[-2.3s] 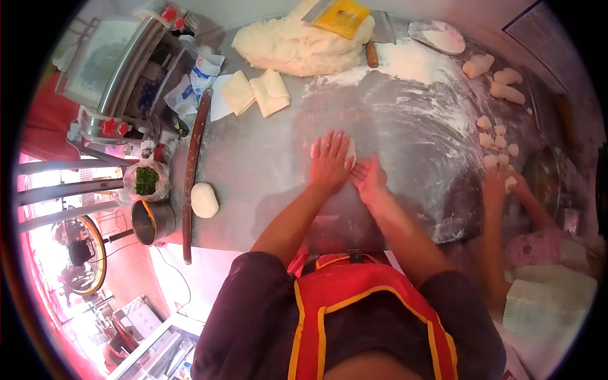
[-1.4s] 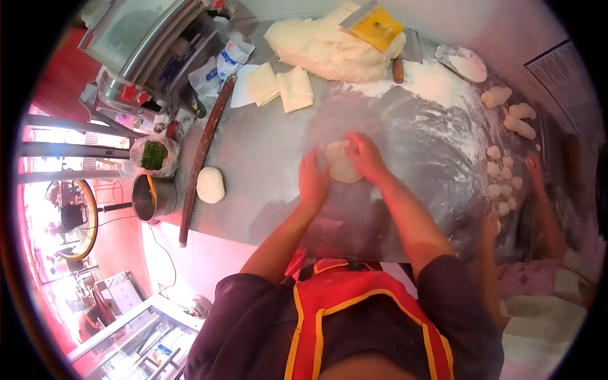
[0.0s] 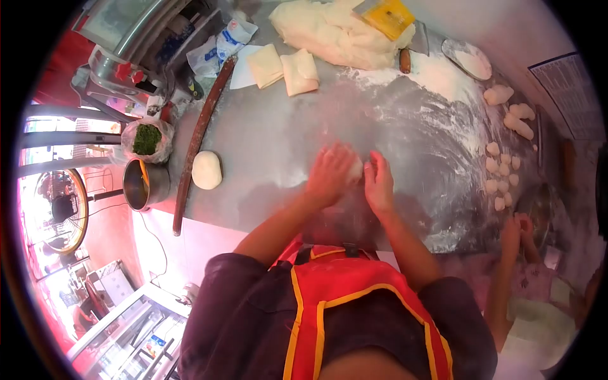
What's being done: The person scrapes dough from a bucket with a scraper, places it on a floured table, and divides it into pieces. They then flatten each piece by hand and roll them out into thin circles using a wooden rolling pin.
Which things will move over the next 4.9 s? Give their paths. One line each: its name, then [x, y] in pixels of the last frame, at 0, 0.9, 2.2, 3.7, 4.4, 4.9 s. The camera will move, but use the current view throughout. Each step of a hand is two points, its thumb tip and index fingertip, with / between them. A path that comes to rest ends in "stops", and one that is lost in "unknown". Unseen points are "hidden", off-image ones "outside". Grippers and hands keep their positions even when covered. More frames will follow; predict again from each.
small dough piece: [348, 168] [243, 131] [248, 131] stops
small dough piece: [299, 72] [306, 76] [367, 170] [365, 182] [368, 180] [354, 166]
left hand: [351, 173]/[349, 150] [279, 119]/[262, 102] [361, 162]/[366, 143] [363, 159]/[358, 150] [361, 191]/[365, 172] [348, 187]/[354, 169]
right hand: [368, 164]/[375, 154] [311, 81]/[317, 80] [375, 168]/[382, 148] [371, 162]/[376, 152] [377, 199]/[382, 181] [400, 179]/[380, 176]

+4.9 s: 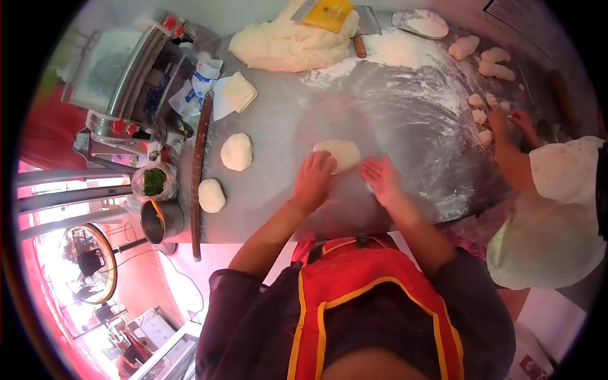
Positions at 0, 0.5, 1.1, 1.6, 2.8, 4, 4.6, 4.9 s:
small dough piece: [336, 156] [335, 147] [335, 146] [337, 168] [277, 118] stops
small dough piece: [238, 92] [238, 92] [238, 92] [238, 92] [239, 92] [351, 136] [356, 141] [358, 144]
left hand: [334, 176]/[334, 157] [347, 152]/[343, 130] [348, 151]/[342, 126] [325, 172]/[316, 162] [241, 92]/[236, 101] [357, 143]/[354, 119] [343, 136]/[336, 124] [351, 127]/[349, 121]
right hand: [385, 155]/[367, 159] [365, 146]/[344, 153] [348, 120]/[341, 132] [348, 163]/[352, 150] [400, 73]/[414, 65] [346, 132]/[356, 112] [372, 133]/[376, 122] [367, 129]/[366, 121]

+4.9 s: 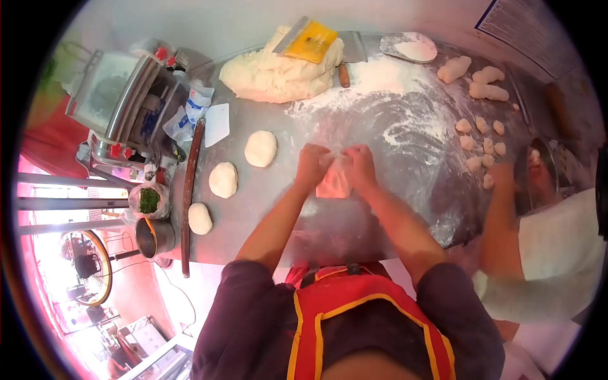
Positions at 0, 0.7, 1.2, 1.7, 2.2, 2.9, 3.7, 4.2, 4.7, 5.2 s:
small dough piece: [334, 177] [334, 177] [330, 179] [339, 188] [336, 186] [324, 179] [325, 175] [323, 176] [321, 195] [325, 194]
left hand: [329, 160]/[328, 153] [316, 190]/[314, 185] [283, 185]/[285, 181] [330, 176]/[328, 168] [332, 203]/[334, 187] [322, 201]/[321, 182] [336, 173]/[327, 149] [321, 172]/[309, 154] [317, 190]/[307, 181] [284, 156]/[275, 140]
right hand: [344, 162]/[344, 154] [338, 165]/[341, 154] [335, 185]/[345, 187] [344, 175]/[345, 167] [338, 205]/[340, 190] [372, 180]/[357, 185] [367, 148]/[351, 161] [330, 148]/[333, 148] [322, 181]/[325, 170] [318, 211]/[311, 193]

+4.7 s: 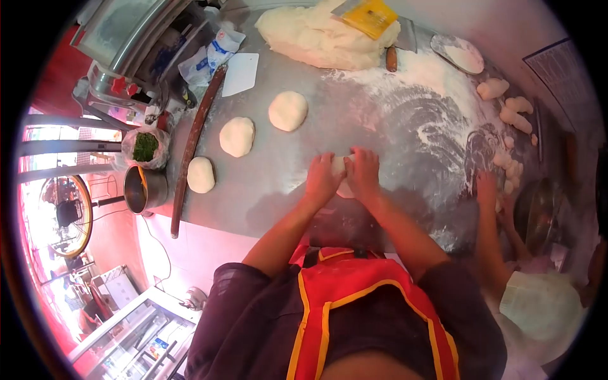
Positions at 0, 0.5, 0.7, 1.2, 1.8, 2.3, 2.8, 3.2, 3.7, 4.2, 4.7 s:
small dough piece: [237, 137] [237, 137] [237, 137] [237, 137] [237, 137] [237, 137] [237, 137] [237, 137] [241, 132] [212, 111] [212, 111]
small dough piece: [288, 111] [287, 108] [278, 96] [261, 89] stops
small dough piece: [343, 175] [349, 175] [350, 169] [342, 121] [340, 136] [360, 168] [333, 177] [341, 175] stops
long wooden rolling pin: [189, 149] [189, 149] [189, 149] [189, 149] [189, 149] [192, 153] [185, 165] [303, 202] [328, 212] [334, 193] [337, 151]
left hand: [342, 169]/[333, 157] [315, 125]/[310, 105] [293, 102]/[292, 84] [315, 115]/[311, 96] [345, 138]/[342, 115] [186, 193]/[172, 184] [180, 213]/[174, 214] [255, 227]/[246, 218] [254, 133]/[240, 113] [278, 178]/[273, 159] [290, 124]/[278, 103]
right hand: [349, 161]/[356, 150] [340, 193]/[338, 172] [345, 184]/[339, 165] [340, 126]/[339, 112] [337, 132]/[342, 112] [353, 171]/[356, 147] [327, 185]/[325, 161] [359, 191]/[354, 172] [390, 220]/[390, 212] [390, 206]/[391, 191] [394, 125]/[403, 107]

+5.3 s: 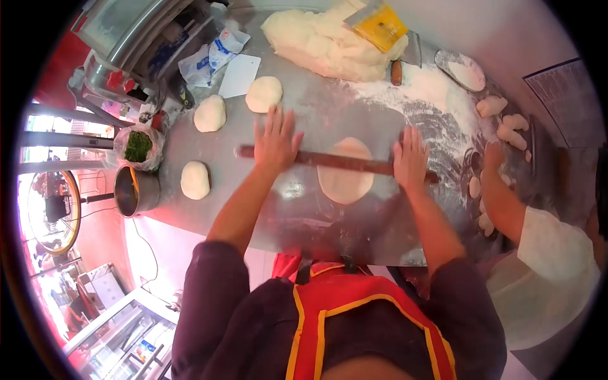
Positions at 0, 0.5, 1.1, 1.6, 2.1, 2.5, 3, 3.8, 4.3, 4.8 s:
small dough piece: [346, 170] [342, 181] [336, 172] [336, 172] [336, 172] [336, 172] [308, 191] [341, 172] [341, 172] [340, 179]
long wooden rolling pin: [338, 162] [324, 209] [323, 220] [331, 148] [325, 179] [322, 197] [307, 234] [327, 141] [328, 201] [319, 227]
left hand: [298, 145]/[287, 121] [286, 216]/[288, 203] [292, 226]/[284, 208] [302, 122]/[287, 97] [295, 172]/[278, 148] [285, 197]/[279, 176] [287, 238]/[288, 226] [297, 110]/[282, 86] [285, 184]/[270, 162] [278, 232]/[277, 221]
right hand: [396, 152]/[407, 134] [337, 163]/[344, 153] [382, 209]/[386, 194] [388, 126]/[396, 108] [382, 173]/[392, 151] [375, 198]/[384, 177] [281, 186]/[279, 180] [386, 111]/[394, 93] [384, 181]/[391, 161] [351, 171]/[364, 153]

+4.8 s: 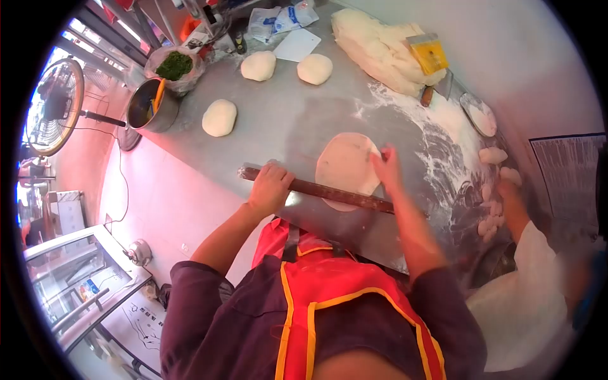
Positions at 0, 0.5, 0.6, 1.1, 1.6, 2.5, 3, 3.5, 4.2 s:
small dough piece: [348, 171] [327, 162] [339, 171] [348, 161] [348, 161] [348, 161] [340, 158] [289, 162] [374, 126]
long wooden rolling pin: [333, 194] [322, 201] [328, 197] [352, 136] [341, 171] [309, 157] [287, 111] [299, 112] [299, 112]
left hand: [286, 191]/[290, 179] [281, 200]/[285, 188] [283, 193]/[286, 181] [341, 95]/[337, 72] [306, 154]/[303, 129] [248, 211]/[236, 199] [252, 152]/[246, 138] [312, 156]/[313, 151] [371, 124]/[370, 112]
right hand: [368, 160]/[382, 150] [335, 144]/[342, 144] [364, 166]/[372, 166] [411, 137]/[423, 125] [389, 190]/[400, 175] [318, 114]/[324, 92] [368, 164]/[380, 159] [409, 160]/[422, 157] [398, 145]/[393, 141]

